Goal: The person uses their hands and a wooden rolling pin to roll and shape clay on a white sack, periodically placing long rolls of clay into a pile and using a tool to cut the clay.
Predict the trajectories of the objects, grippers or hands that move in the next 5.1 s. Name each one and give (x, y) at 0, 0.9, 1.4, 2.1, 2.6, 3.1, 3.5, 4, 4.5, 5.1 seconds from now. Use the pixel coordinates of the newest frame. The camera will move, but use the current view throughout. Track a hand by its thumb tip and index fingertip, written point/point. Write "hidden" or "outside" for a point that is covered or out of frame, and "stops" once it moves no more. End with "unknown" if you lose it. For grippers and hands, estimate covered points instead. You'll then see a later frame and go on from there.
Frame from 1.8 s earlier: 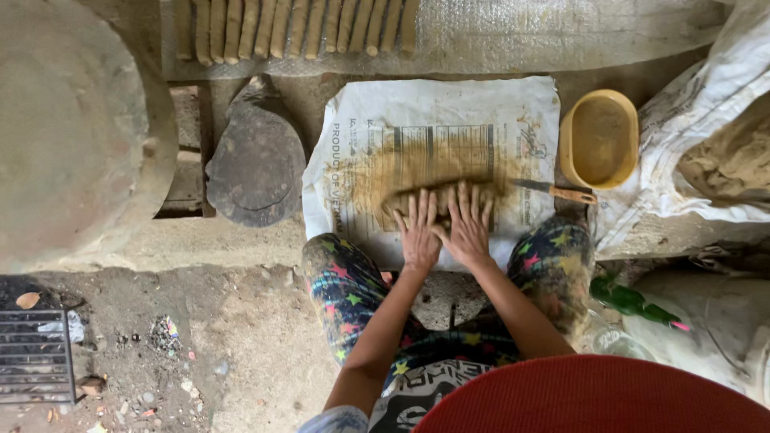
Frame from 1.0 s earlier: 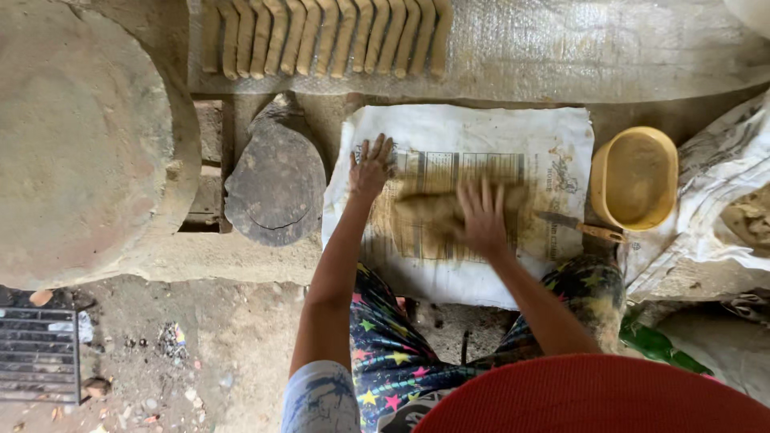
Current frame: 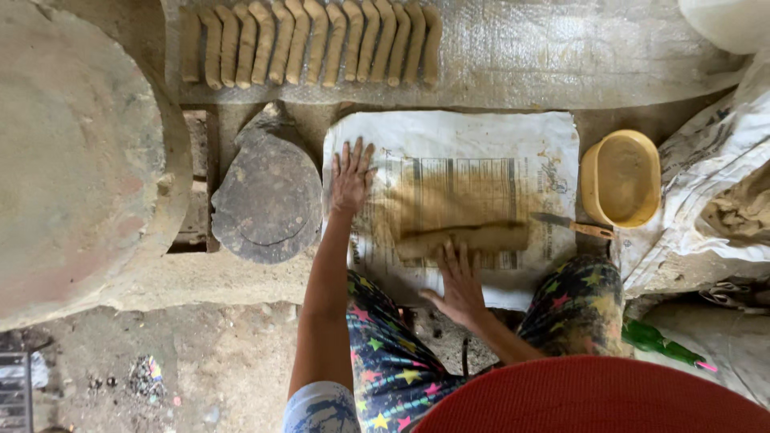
brown clay roll: (463, 241) (453, 242) (456, 158) (463, 193) (463, 193) (455, 192) (453, 214) (447, 145) (450, 189) (459, 190)
knife with wooden handle: (573, 225) (573, 225) (573, 225) (573, 217) (645, 202) (630, 206) stops
left hand: (377, 170)/(371, 144) (369, 164)/(366, 140) (368, 163)/(365, 137) (374, 234)/(366, 209) (304, 330)/(298, 311) (448, 235)/(447, 223) (452, 242)/(454, 213) (431, 114)/(421, 85) (452, 191)/(441, 159) (419, 225)/(409, 193)
right hand: (419, 285)/(438, 238) (437, 283)/(458, 241) (441, 116)/(477, 71) (571, 209)/(570, 202) (628, 204)/(627, 208) (493, 197)/(501, 173) (460, 240)/(484, 207) (474, 101)/(513, 65) (482, 175)/(518, 136) (540, 138)/(564, 130)

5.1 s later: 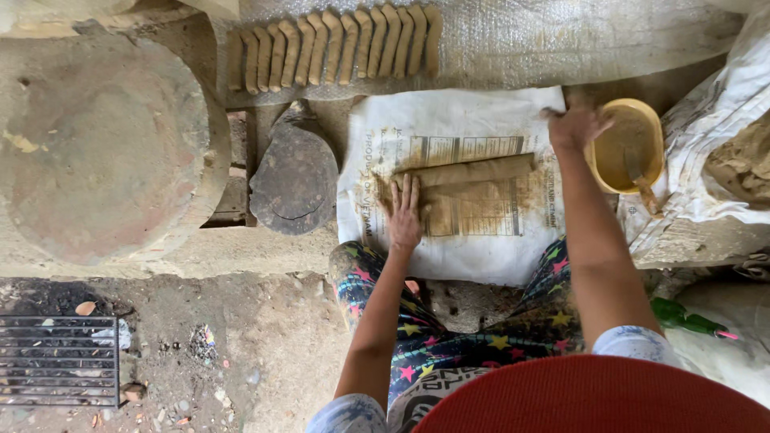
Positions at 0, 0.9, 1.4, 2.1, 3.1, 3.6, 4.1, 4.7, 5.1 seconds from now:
brown clay roll: (462, 173) (452, 185) (451, 155) (462, 190) (460, 183) (457, 170) (470, 152) (463, 171) (466, 169)
knife with wooden handle: (641, 183) (641, 183) (641, 183) (641, 183) (641, 183) (641, 183) (641, 183) (637, 194) (629, 222)
left hand: (427, 208)/(415, 178) (428, 197)/(413, 174) (416, 144)/(397, 122) (437, 206)/(425, 182) (423, 177)/(409, 156) (416, 178)/(404, 157) (405, 145)/(387, 123) (392, 191)/(369, 167) (409, 197)/(404, 180)
right hand: (534, 119)/(558, 110) (472, 189)/(489, 156) (471, 114)/(504, 83) (437, 207)/(455, 168) (488, 156)/(513, 124) (491, 168)/(505, 137) (548, 126)/(562, 109) (637, 213)/(651, 197) (615, 227)/(621, 212)

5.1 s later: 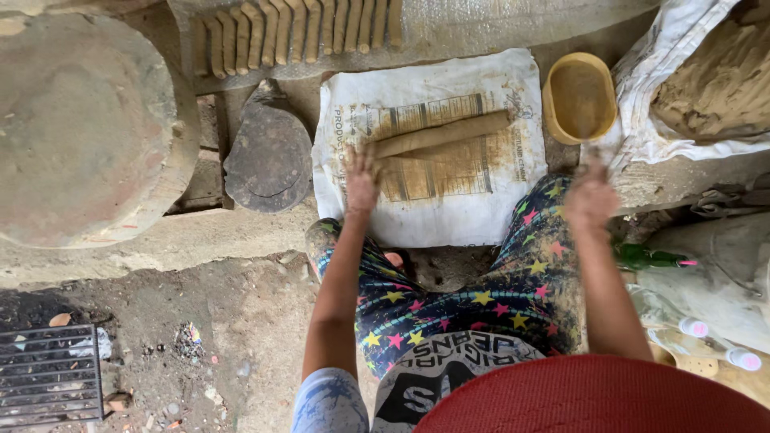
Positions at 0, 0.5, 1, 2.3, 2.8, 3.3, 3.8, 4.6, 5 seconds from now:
brown clay roll: (439, 135) (431, 135) (432, 134) (430, 136) (396, 144) (395, 150) (396, 136) (437, 183) (431, 162)
short thick clay roll: hidden hidden hidden hidden (474, 127) (460, 99) (457, 67) stops
knife with wooden handle: (593, 162) (447, 153) (444, 147) (493, 168) (605, 133) (595, 125) stops
left hand: (386, 166)/(380, 149) (433, 147)/(423, 124) (433, 144)/(422, 122) (426, 144)/(418, 123) (431, 149)/(423, 118) (423, 161)/(422, 132) (374, 149)/(373, 130) (414, 198)/(411, 175) (426, 175)/(415, 150)
right hand: (581, 171)/(586, 156) (450, 178)/(450, 149) (447, 181)/(451, 149) (497, 177)/(495, 173) (601, 147)/(612, 124) (445, 87)/(463, 59) (417, 143)/(403, 119) (462, 185)/(457, 166) (426, 177)/(442, 142)

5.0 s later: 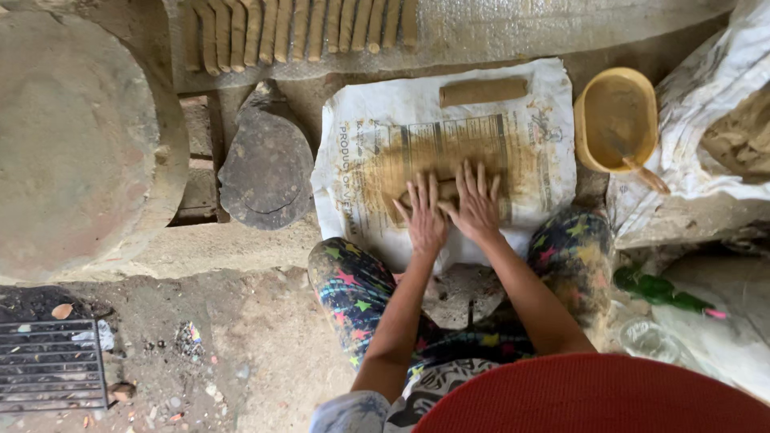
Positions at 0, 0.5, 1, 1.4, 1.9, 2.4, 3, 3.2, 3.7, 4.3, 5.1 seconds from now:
brown clay roll: (446, 192) (438, 158) (441, 185) (441, 185) (444, 203) (437, 151) (440, 194) (444, 203) (431, 153) (434, 163) (434, 185)
left hand: (440, 205)/(429, 177) (439, 152)/(410, 123) (451, 257)/(421, 228) (444, 262)/(426, 230) (450, 243)/(446, 218) (426, 141)/(408, 118) (430, 231)/(426, 200) (438, 229)/(436, 198) (423, 146)/(409, 114) (418, 169)/(408, 139) (411, 193)/(393, 173)
right hand: (439, 206)/(460, 168) (439, 149)/(461, 111) (491, 229)/(518, 202) (486, 237)/(505, 206) (469, 234)/(469, 212) (434, 142)/(455, 106) (451, 229)/(466, 194) (432, 232)/(447, 195) (414, 143)/(430, 104) (409, 169)/(431, 127) (445, 194)/(460, 161)

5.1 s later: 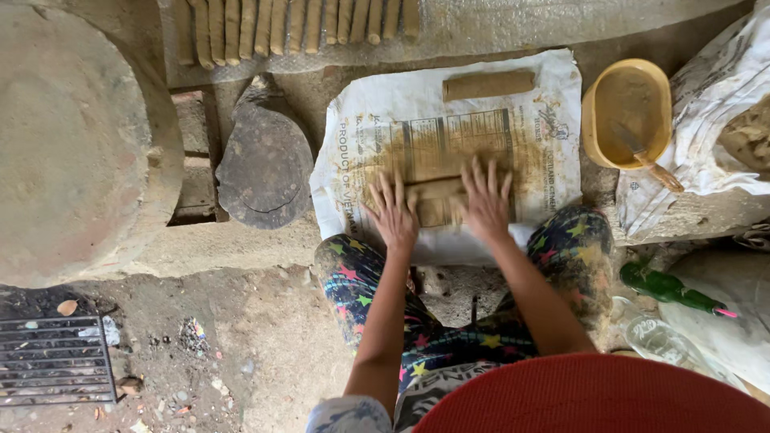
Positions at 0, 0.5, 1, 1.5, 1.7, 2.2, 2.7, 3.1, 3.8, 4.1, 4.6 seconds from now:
brown clay roll: (439, 189) (438, 167) (447, 199) (446, 169) (454, 195) (451, 159) (454, 196) (451, 180) (451, 208) (447, 166) (455, 185)
left hand: (415, 195)/(396, 173) (397, 149)/(377, 127) (467, 219)/(464, 184) (451, 142)/(443, 113) (466, 212)/(459, 184) (448, 126)/(438, 99) (465, 219)/(455, 191) (445, 181)/(440, 150) (441, 228)/(430, 199) (417, 146)/(401, 119) (424, 201)/(404, 171)
right hand: (450, 197)/(467, 162) (461, 136)/(493, 99) (444, 216)/(459, 182) (447, 138)/(471, 100) (460, 210)/(479, 176) (470, 119)/(508, 89) (472, 206)/(501, 176) (433, 182)/(457, 141) (464, 222)/(488, 191) (474, 137)/(508, 106) (487, 179)/(521, 151)

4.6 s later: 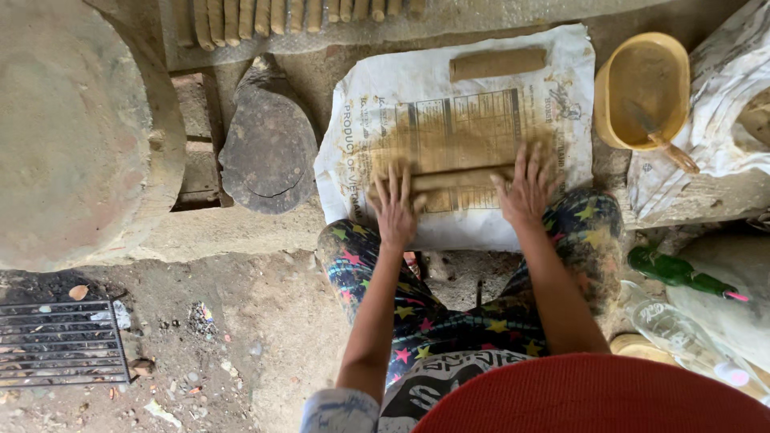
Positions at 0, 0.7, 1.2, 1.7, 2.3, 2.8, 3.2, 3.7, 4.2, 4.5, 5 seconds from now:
brown clay roll: (458, 179) (455, 164) (459, 171) (459, 171) (459, 171) (459, 171) (459, 171) (417, 181) (419, 171) stops
short thin clay roll: hidden hidden hidden hidden hidden hidden (507, 158) (507, 158) (507, 158) (507, 158) (502, 117)
knife with wooden handle: (657, 138) (667, 155) (681, 204) (584, 246) (470, 205) (462, 191) (462, 191) (498, 231) (687, 140) stops
left hand: (427, 196)/(407, 167) (422, 196)/(402, 167) (423, 288)/(407, 258) (445, 298)/(439, 268) (446, 314)/(443, 288) (443, 313)/(441, 287) (439, 301)/(440, 276) (438, 209)/(435, 179) (436, 226)/(423, 194) (438, 222)/(422, 190) (410, 196)/(401, 165)
right hand: (491, 173)/(525, 144) (654, 158)/(679, 132) (674, 221)/(681, 195) (580, 238)/(570, 231) (473, 219)/(484, 194) (462, 216)/(474, 186) (466, 210)/(474, 182) (519, 242)/(518, 218) (687, 162)/(691, 141) (612, 193)/(638, 157) (467, 147)/(475, 127)

